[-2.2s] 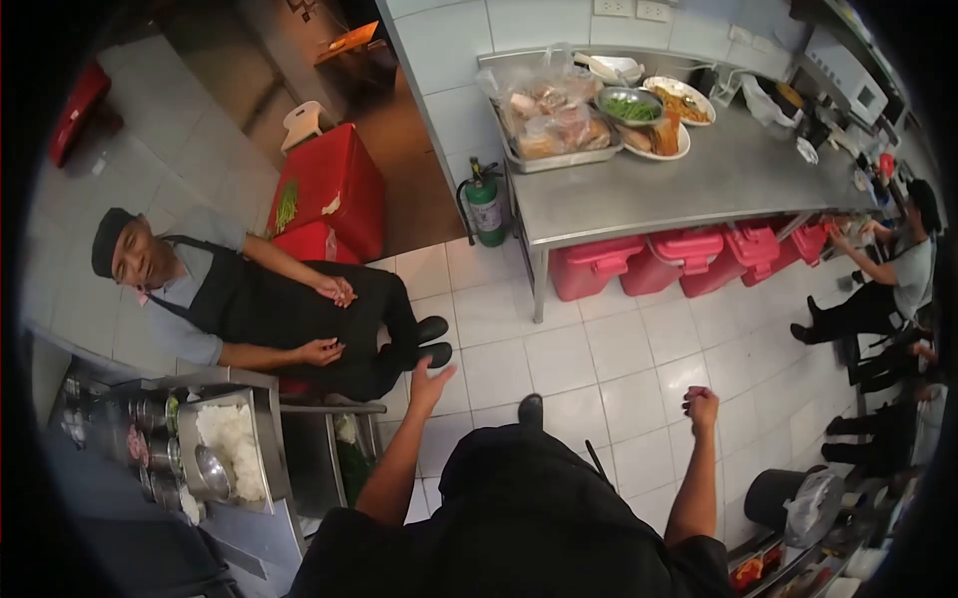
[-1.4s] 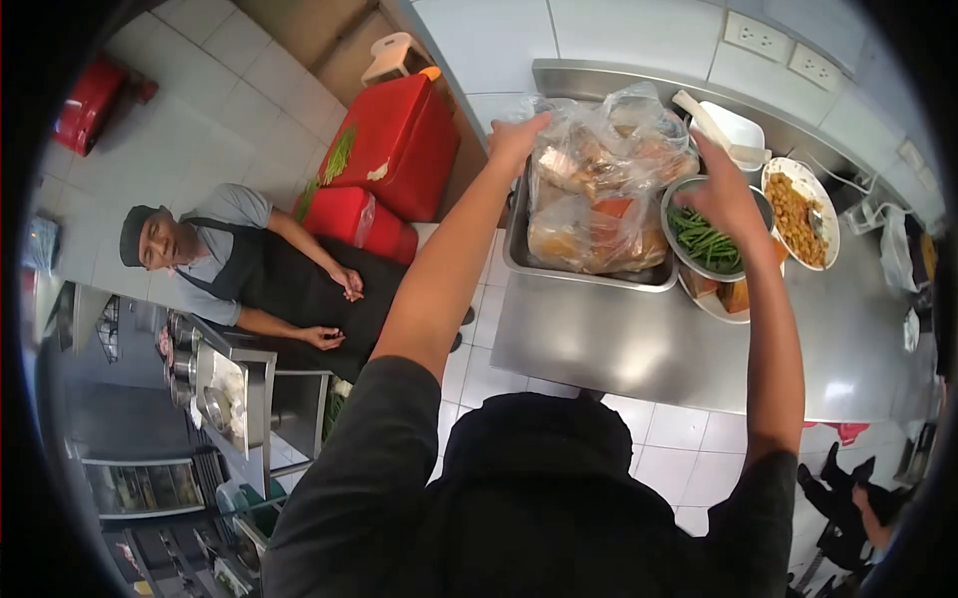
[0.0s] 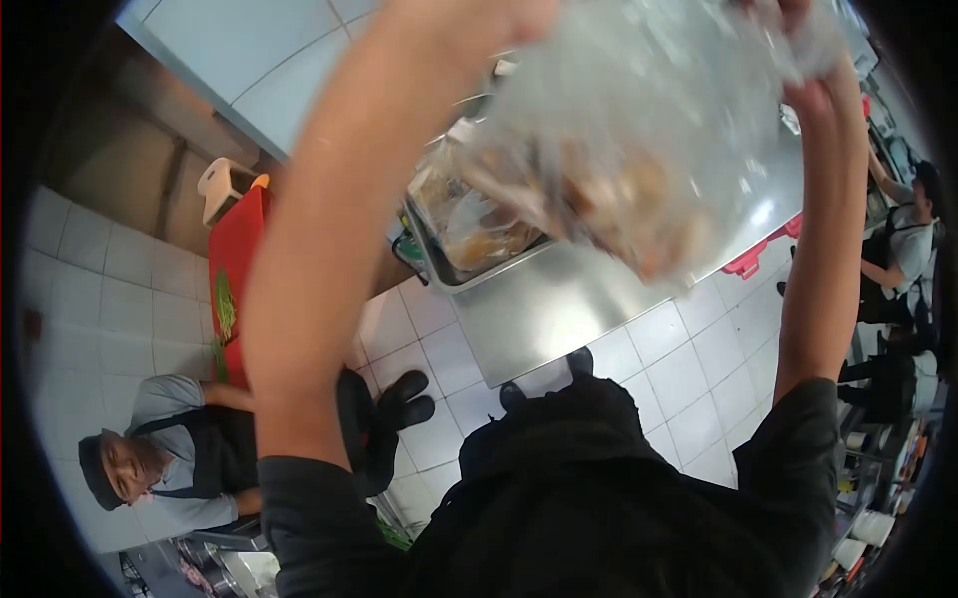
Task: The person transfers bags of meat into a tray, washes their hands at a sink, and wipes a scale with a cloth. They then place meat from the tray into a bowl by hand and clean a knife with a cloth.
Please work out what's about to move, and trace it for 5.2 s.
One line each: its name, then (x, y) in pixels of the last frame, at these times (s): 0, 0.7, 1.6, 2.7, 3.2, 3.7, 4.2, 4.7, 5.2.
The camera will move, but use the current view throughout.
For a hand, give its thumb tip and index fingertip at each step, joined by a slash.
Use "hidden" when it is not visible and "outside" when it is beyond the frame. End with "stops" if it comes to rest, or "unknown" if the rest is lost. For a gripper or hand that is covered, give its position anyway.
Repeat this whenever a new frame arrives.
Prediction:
clear plastic bag of pale meat pieces: (621, 149) (742, 194) (702, 178) stops
clear plastic bag with blue print: (472, 209) (472, 209) (485, 195) (473, 157) (461, 157) (457, 161) (465, 169) (463, 175) (440, 171)
rectangular steel tray: (476, 217) (476, 217) (476, 217) (476, 217) (476, 217) (476, 217) (476, 217) (476, 217) (479, 193)
left hand: outside (783, 130)/(779, 134) (495, 227)/(491, 214) (426, 61)/(427, 70) (411, 124)/(382, 113) (418, 218)/(409, 220) (414, 175)/(420, 198) (420, 151)/(426, 179) (445, 273)/(418, 244)
right hand: outside (798, 152)/(793, 162) (599, 213)/(596, 199) (529, 171)/(541, 159) (511, 123)/(514, 124) (500, 136)/(499, 143) (445, 38)/(446, 43) (452, 195)/(452, 178) (429, 130)/(428, 131)

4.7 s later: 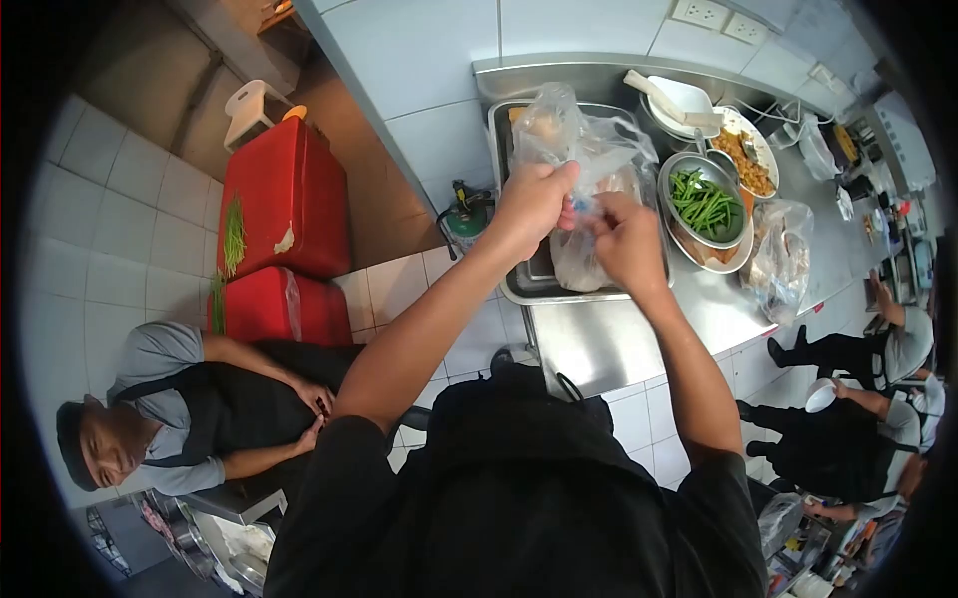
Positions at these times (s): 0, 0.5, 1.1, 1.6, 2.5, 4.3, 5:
clear plastic bag of pale meat pieces: (778, 257) (778, 257) (778, 257) (778, 257) (783, 256) (568, 121) (567, 134)
clear plastic bag with blue print: (587, 187) (577, 185) (590, 175) (663, 115) (531, 307) (527, 271) (414, 324)
left hand: (579, 158)/(572, 190) (546, 289)/(521, 248) (545, 171)/(551, 169) (584, 191)/(558, 153) (549, 302)/(508, 263) (533, 284)/(519, 264) (447, 319)/(424, 307)
right hand: (592, 216)/(595, 197) (625, 152)/(618, 150) (640, 96)/(642, 98) (694, 115)/(694, 111) (761, 274)/(813, 234) (592, 31)/(595, 40) (586, 247)/(596, 173)

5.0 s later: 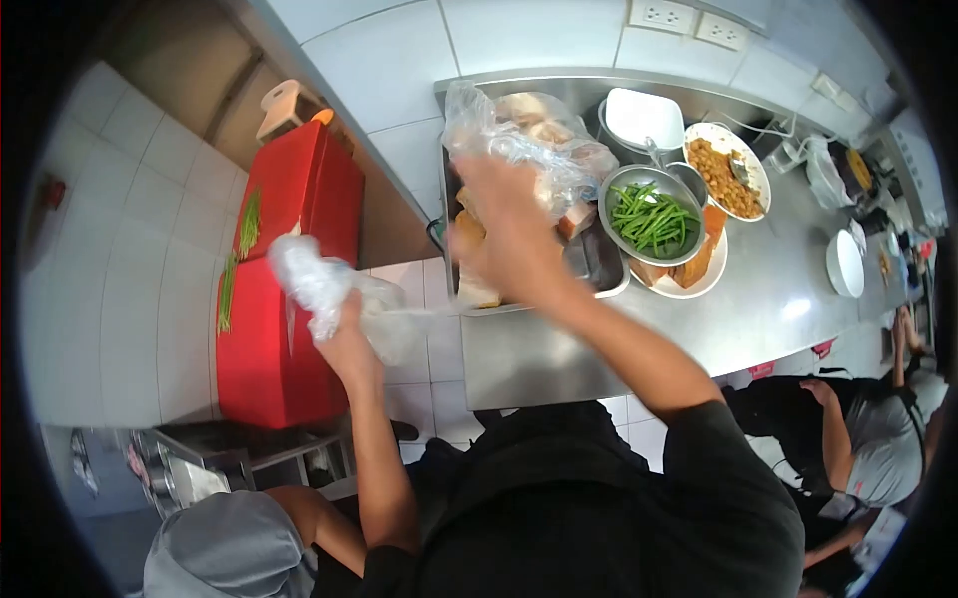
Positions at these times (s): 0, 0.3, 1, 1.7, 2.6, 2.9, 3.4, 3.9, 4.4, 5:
clear plastic bag with blue print: (332, 292) (339, 339) (304, 413) (281, 518) (265, 595) (251, 586) (236, 577) (227, 578) (223, 575) (230, 590)
left hand: (357, 290)/(346, 281) (364, 328)/(359, 322) (325, 434)/(293, 433) (288, 530)/(275, 534) (265, 597)/outside (251, 592)/(246, 594) (244, 588)/(237, 587) (233, 583)/(216, 576) (226, 582)/(223, 578) (227, 596)/(228, 594)
right hand: (458, 233)/(466, 166) (401, 400)/(408, 319) (312, 408)/(307, 394) (285, 527)/(277, 525) (258, 597)/(259, 594) (245, 592)/(242, 577) (229, 584)/(229, 580) (223, 580)/(221, 570) (220, 576)/(217, 565) (219, 582)/(220, 578)

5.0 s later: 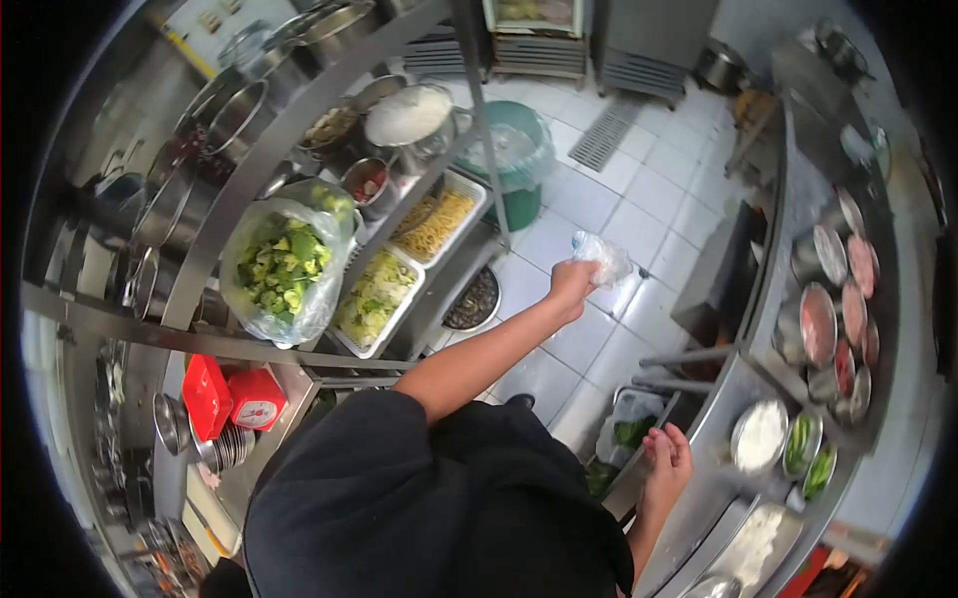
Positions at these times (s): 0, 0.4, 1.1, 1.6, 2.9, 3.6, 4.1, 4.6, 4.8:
clear plastic bag with blue print: (602, 260) (535, 118) (556, 94) hidden hidden hidden hidden hidden hidden
chrome gooseneck faucet: hidden hidden (880, 158) (880, 158) (880, 158) (881, 181) stops
left hand: (599, 260)/(599, 255) (542, 115)/(542, 118) (548, 120)/(548, 121) (729, 58)/(728, 57) (844, 172)/(845, 178) (834, 158)/(833, 159) (813, 140)/(815, 143) (805, 128)/(813, 135) (805, 121)/(807, 123)
right hand: (664, 430)/(667, 421) (705, 338)/(703, 335) (753, 118)/(758, 117) (828, 147)/(838, 164) (853, 148)/(854, 152) (868, 188)/(869, 193) (857, 184)/(858, 188) (823, 145)/(826, 152) (826, 141)/(826, 143)

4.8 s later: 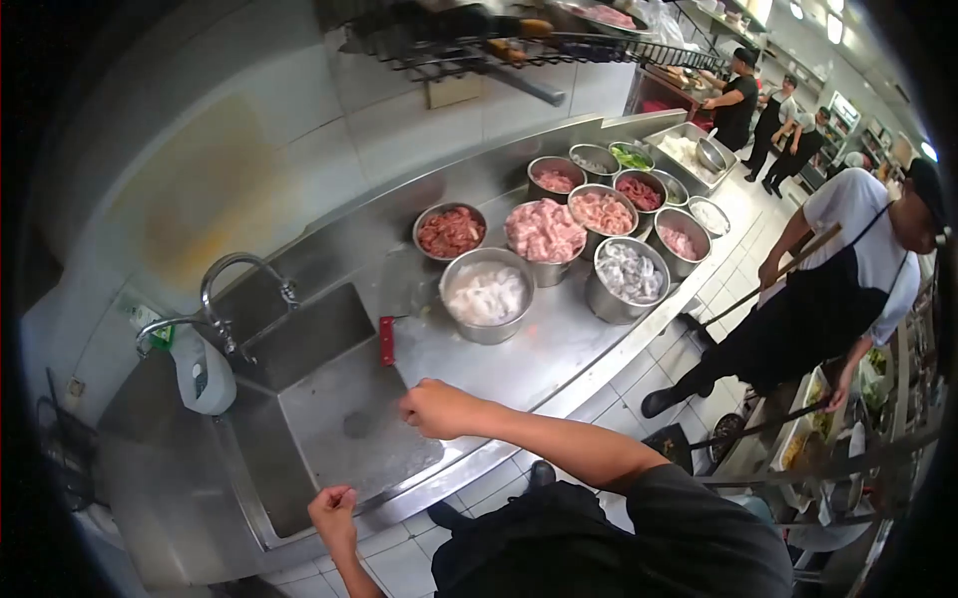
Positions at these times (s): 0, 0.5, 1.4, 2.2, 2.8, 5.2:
left hand: (356, 488)/(351, 483) (416, 424)/(407, 430) (445, 406)/(427, 390) (709, 335)/(710, 312) (796, 281)/(796, 274) unknown
right hand: (417, 418)/(415, 417) (596, 281)/(586, 277) (729, 267)/(724, 264) (800, 376)/(798, 376) (819, 331)/(816, 328) unknown

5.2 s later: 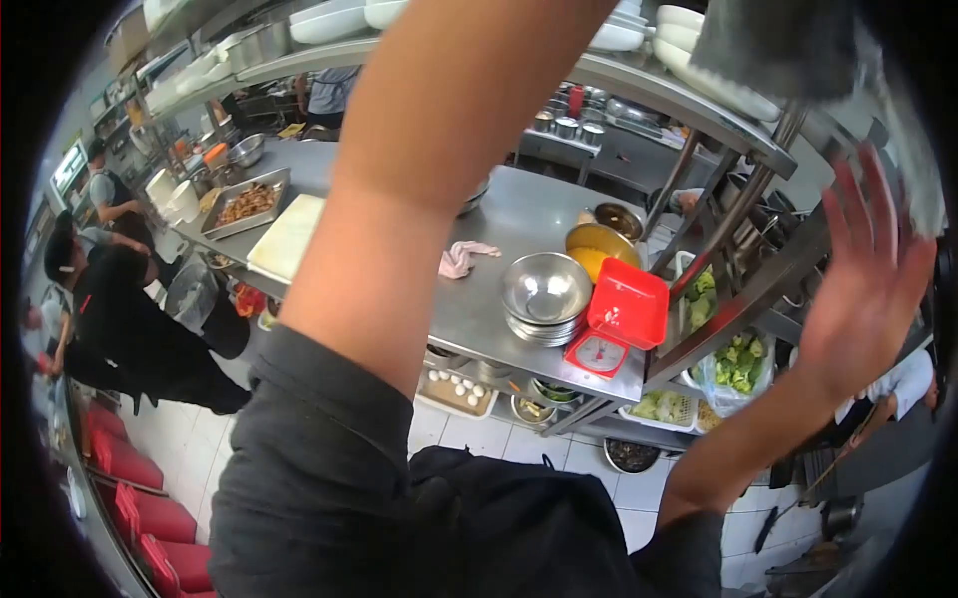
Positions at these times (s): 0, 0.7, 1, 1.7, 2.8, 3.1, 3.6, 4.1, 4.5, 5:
grey cloth: hidden (460, 302) (548, 322) (508, 339) hidden hidden hidden hidden hidden hidden

